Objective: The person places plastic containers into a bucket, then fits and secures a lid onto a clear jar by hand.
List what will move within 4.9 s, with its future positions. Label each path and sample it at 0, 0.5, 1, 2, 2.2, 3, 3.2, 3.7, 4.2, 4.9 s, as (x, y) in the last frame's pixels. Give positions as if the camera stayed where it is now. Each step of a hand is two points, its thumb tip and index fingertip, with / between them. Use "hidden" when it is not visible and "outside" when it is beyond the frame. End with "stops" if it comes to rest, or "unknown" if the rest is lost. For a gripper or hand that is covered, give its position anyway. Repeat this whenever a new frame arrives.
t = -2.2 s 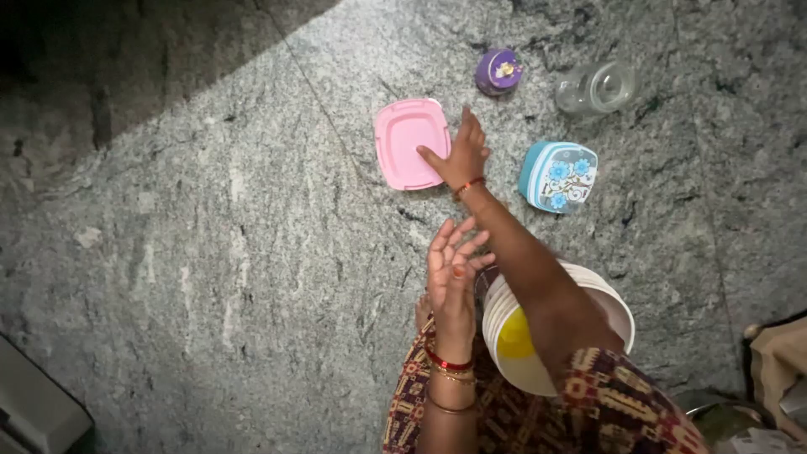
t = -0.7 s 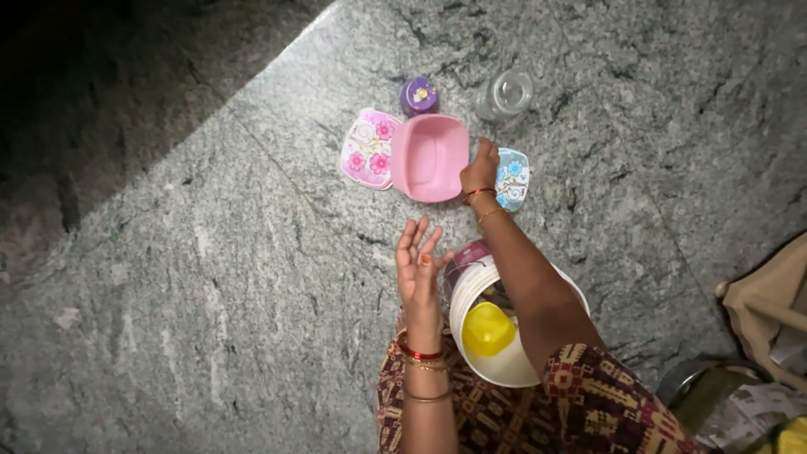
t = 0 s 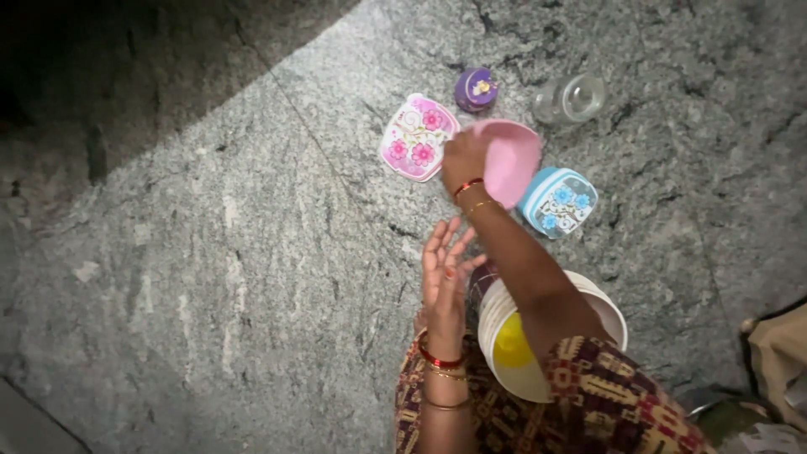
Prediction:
pink plastic container: (507, 161) (525, 181) stops
pink floral lid: (416, 137) (407, 143) (422, 176) (436, 168) (441, 150) (535, 181) (539, 184) (534, 184) (544, 187) (536, 172)
blue container with floral lid: (559, 202) (559, 202) (559, 202) (559, 202) (559, 202) (559, 202) (559, 202) (559, 202) (559, 202) (681, 217)
left hand: (449, 264)/(441, 219) (359, 270)/(382, 213) (364, 266)/(417, 199) (394, 263)/(422, 208) (413, 264)/(437, 215) (460, 257)/(475, 216) (458, 256)/(474, 215) (457, 255)/(472, 214) (465, 249)/(479, 214) (586, 265)/(576, 242)
right hand: (451, 158)/(452, 150) (414, 168)/(388, 112) (421, 160)/(409, 139) (424, 174)/(424, 138) (436, 150)/(454, 125) (525, 183)/(564, 172) (533, 187)/(571, 174) (545, 187)/(574, 168) (544, 175)/(586, 164) (580, 232)/(585, 227)

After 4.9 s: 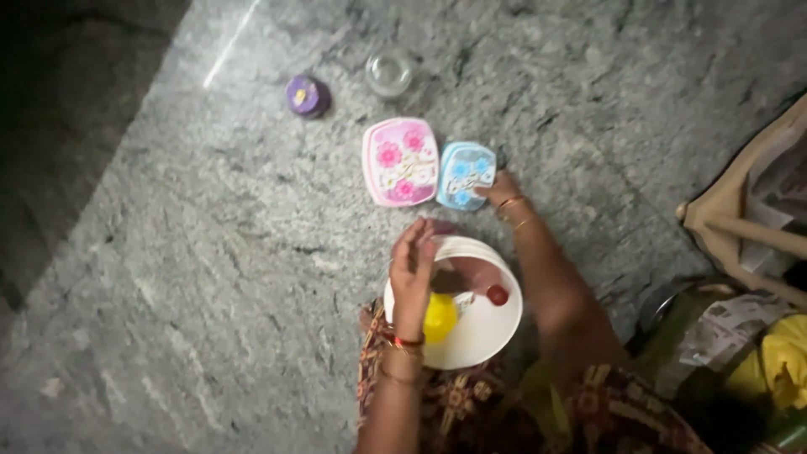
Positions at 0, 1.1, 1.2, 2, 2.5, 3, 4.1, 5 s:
pink floral lid: (400, 161) (400, 161) (400, 161) (400, 161) (400, 161) (400, 161) (325, 166) (420, 218)
blue container with floral lid: (465, 175) (590, 168) (609, 226) (448, 378) (402, 267) stops
white plastic bucket: (455, 300) (455, 300) (455, 300) (455, 300) (475, 237) (475, 205) (444, 207) (444, 207)
left hand: (430, 243)/(420, 221) (506, 176)/(471, 129) (497, 219)/(475, 182) (431, 334)/(411, 311) (428, 339)/(407, 310) (420, 347)/(397, 310) (339, 333)/(328, 310) (366, 331)/(357, 308)
right hand: (472, 187)/(478, 178) (570, 158)/(590, 132) (571, 211)/(596, 182) (501, 301)/(524, 285) (525, 262)/(525, 240) (530, 233)/(533, 215) (332, 190)/(336, 178) (425, 261)/(444, 244)

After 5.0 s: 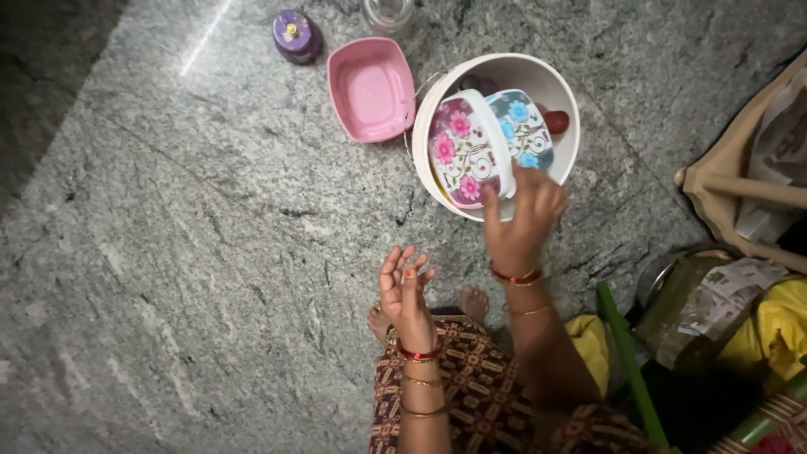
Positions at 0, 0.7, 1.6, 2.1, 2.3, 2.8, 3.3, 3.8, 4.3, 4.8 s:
pink plastic container: (371, 90) (377, 100) (554, 124) (554, 135) (562, 141) (561, 154) stops
clear jar: (387, 15) (387, 15) (387, 15) (387, 15) (387, 15) (387, 15) (387, 15) (387, 15) (360, 21) (357, 38)
clear jar lid with white ring: (394, 2) (394, 2) (394, 2) (394, 2) (394, 2) (394, 2) (394, 2) (394, 2) (365, 55) (318, 142)
left hand: (409, 270)/(397, 249) (394, 270)/(383, 252) (422, 270)/(410, 246) (422, 268)/(411, 246) (421, 268)/(410, 246) (412, 264)/(401, 244) (411, 260)/(402, 238) (349, 263)/(340, 242) (306, 259)/(300, 242) (305, 258)/(301, 241)
right hand: (481, 186)/(505, 161) (378, 156)/(367, 151) (551, 191)/(567, 163) (539, 198)/(572, 175) (563, 184)/(550, 170) (512, 211)/(506, 207) (567, 157)/(636, 137) (343, 113)/(355, 77) (361, 40)/outside (346, 57)/(363, 9)

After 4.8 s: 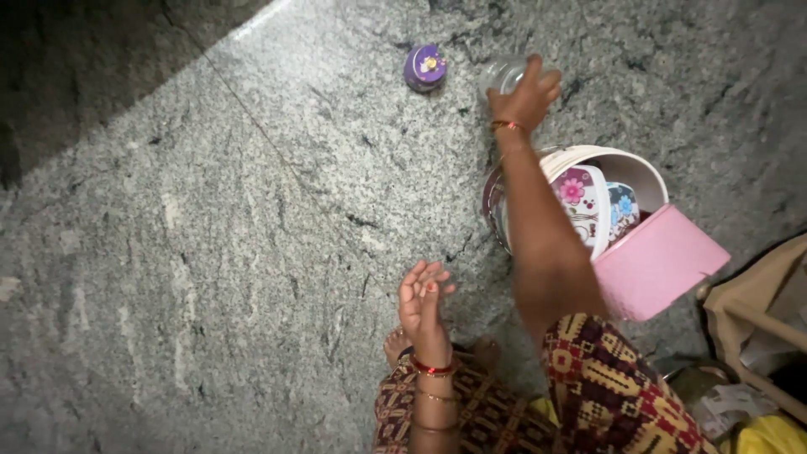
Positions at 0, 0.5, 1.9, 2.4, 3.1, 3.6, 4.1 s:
clear jar: (511, 84) (418, 292) hidden hidden hidden (329, 407) (340, 328)
clear jar lid with white ring: (520, 185) (492, 350) hidden hidden hidden hidden hidden
left hand: (430, 282)/(423, 263) (365, 323)/(325, 253) unknown
right hand: (490, 96)/(528, 62) (431, 371)/(520, 312) unknown

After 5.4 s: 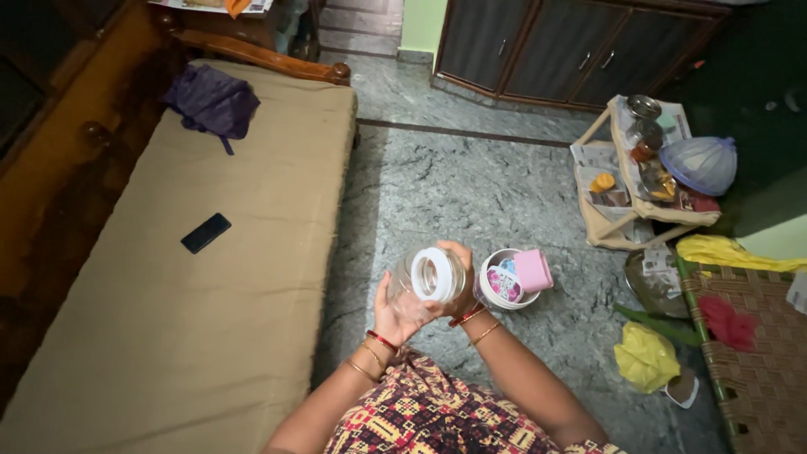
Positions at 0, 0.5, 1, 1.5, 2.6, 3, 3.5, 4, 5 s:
clear jar: (414, 288) (424, 294) (424, 290) (422, 267) (425, 272) (433, 283) (464, 299) (464, 306) (445, 312)
clear jar lid with white ring: (436, 274) (454, 261) (463, 245) (470, 246) (459, 260) (475, 221) (477, 231) (465, 247) (471, 266)
left hand: (384, 272)/(424, 266) (424, 311)/(422, 256) (427, 306)/(422, 251) (429, 283)/(411, 231) (440, 308)/(418, 241) (439, 319)/(426, 251) (459, 342)/(465, 262) (456, 352)/(465, 271) (428, 318)/(460, 272)
right hand: (424, 305)/(445, 244) (449, 290)/(440, 249) (468, 264)/(462, 222) (486, 238)/(461, 237) (473, 246)/(440, 247) (505, 208)/(466, 216) (494, 227)/(475, 211) (471, 252)/(468, 224) (482, 240)/(471, 248)

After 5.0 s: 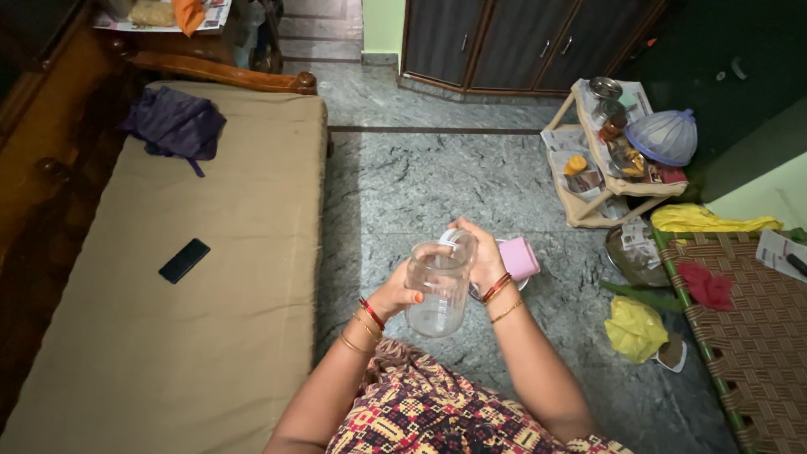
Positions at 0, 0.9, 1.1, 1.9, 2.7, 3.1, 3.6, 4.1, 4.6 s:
clear jar: (436, 290) (427, 282) (423, 270) (445, 252) (447, 234) (435, 229) (442, 229) (450, 226) (441, 232)
clear jar lid with white ring: (458, 246) (488, 238) (492, 270) (492, 279) (496, 264) (487, 267) (463, 280) (476, 270) (461, 278)
left hand: (420, 296)/(447, 250) (420, 290)/(424, 243) (433, 283)/(414, 233) (444, 253)/(433, 209) (409, 238)/(443, 214) (430, 248)/(416, 205) (435, 226)/(429, 197) (412, 208)/(437, 208) (403, 218)/(430, 224)
right hand: (466, 219)/(455, 228) (491, 220)/(489, 217) (475, 248)/(473, 221) (457, 254)/(470, 256) (476, 238)/(482, 242) (462, 231)/(472, 244) (441, 253)/(447, 254) (463, 243)/(464, 242) (444, 255)/(453, 254)

